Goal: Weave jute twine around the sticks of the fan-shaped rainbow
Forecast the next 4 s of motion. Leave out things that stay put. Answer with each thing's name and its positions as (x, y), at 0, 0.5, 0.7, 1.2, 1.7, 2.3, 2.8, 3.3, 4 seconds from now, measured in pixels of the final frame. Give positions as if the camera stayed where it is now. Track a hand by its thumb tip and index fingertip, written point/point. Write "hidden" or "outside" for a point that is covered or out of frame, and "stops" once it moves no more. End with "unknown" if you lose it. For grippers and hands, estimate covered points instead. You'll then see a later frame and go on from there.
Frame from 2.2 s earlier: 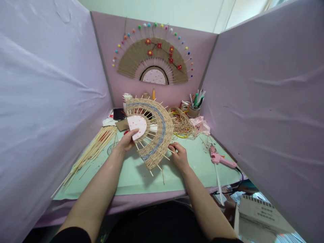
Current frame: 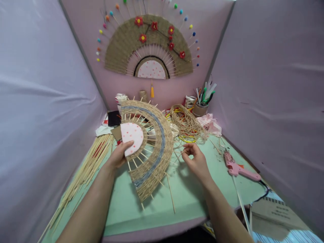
woven jute fan with blue stripe: (147, 144) (138, 149) (140, 152) (138, 148) (141, 150) (137, 141) (140, 140) (137, 142) (135, 147)
jute twine strand: (179, 151) (172, 137) (167, 135) (164, 136) (165, 137) (164, 141) (169, 138) (163, 141) (165, 137)
left hand: (134, 143)/(137, 139) (124, 145)/(129, 140) (125, 146)/(130, 142) (123, 144)/(127, 141) (125, 147)/(126, 144) (124, 147)/(138, 141) (124, 150)/(138, 143) (120, 150)/(130, 140) (117, 148)/(127, 140)
right hand: (183, 152)/(184, 147) (173, 141)/(173, 138) (164, 142)/(164, 141) (161, 144)/(160, 146) (155, 146)/(152, 151) (154, 150)/(153, 157) (162, 143)/(161, 146) (162, 140)/(162, 144) (168, 138)/(167, 139)

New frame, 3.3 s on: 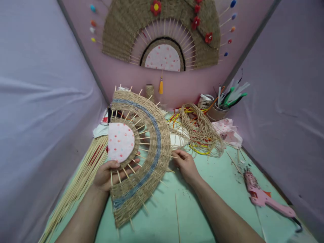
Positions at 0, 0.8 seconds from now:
woven jute fan with blue stripe: (140, 152) (138, 159)
right hand: (172, 153)/(171, 156) (181, 153)/(179, 155)

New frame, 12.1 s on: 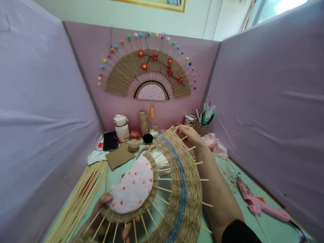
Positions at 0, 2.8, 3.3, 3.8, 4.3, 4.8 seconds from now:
jute twine strand: (177, 129) (176, 130) (176, 128) (178, 129) (172, 131) (167, 137)
right hand: (178, 126)/(176, 132) (176, 127)/(173, 134) (178, 123)/(173, 130) (181, 122)/(171, 130) (173, 130)/(170, 134) (166, 136)/(167, 142)

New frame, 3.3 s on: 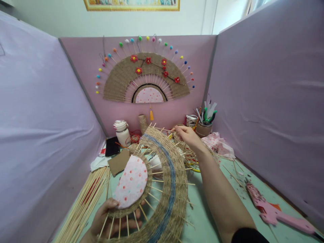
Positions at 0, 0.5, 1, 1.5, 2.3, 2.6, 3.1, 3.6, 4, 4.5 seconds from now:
woven jute fan with blue stripe: (149, 188) (149, 188) (151, 186) (153, 188) (150, 186) (149, 184) (149, 183) (146, 182) (144, 180) (140, 181)
jute twine strand: (173, 131) (176, 132) (169, 135) (164, 141) (165, 138) (167, 135) (168, 137) (165, 138) stops
left hand: (120, 201)/(138, 188) (119, 201)/(138, 189) (121, 205)/(139, 189) (129, 200)/(144, 199) (130, 195)/(139, 192) (127, 194)/(137, 188) (125, 194)/(135, 186) (126, 194)/(134, 184) (122, 193)/(130, 184) (118, 190)/(129, 182)
right hand: (174, 126)/(171, 132) (177, 125)/(169, 133) (169, 133)/(167, 137) (163, 140)/(164, 146) (166, 137)/(165, 138) (169, 132)/(165, 135) (168, 131)/(163, 141) (163, 137)/(164, 143) (165, 135)/(164, 140) (164, 136)/(161, 141)

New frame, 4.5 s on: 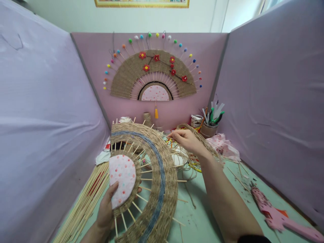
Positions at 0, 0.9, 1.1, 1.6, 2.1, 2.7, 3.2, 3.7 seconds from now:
woven jute fan with blue stripe: (144, 177) (141, 175) (143, 177) (141, 176) (138, 175) (135, 173) (125, 168) (127, 169)
jute twine strand: (170, 136) (161, 142) (161, 143) (165, 138) (167, 138) (166, 142) (164, 140) (168, 142)
left hand: (122, 184)/(133, 177) (122, 183)/(126, 174) (127, 188)/(136, 181) (133, 192)/(141, 193) (130, 190)/(139, 190) (127, 188)/(136, 186) (128, 185)/(133, 185) (127, 184)/(133, 182)
right hand: (170, 134)/(167, 139) (161, 144)/(160, 147) (160, 146)/(159, 148) (166, 139)/(165, 136) (168, 137)/(166, 139) (168, 135)/(162, 144) (166, 139)/(165, 143) (170, 139)/(170, 146)

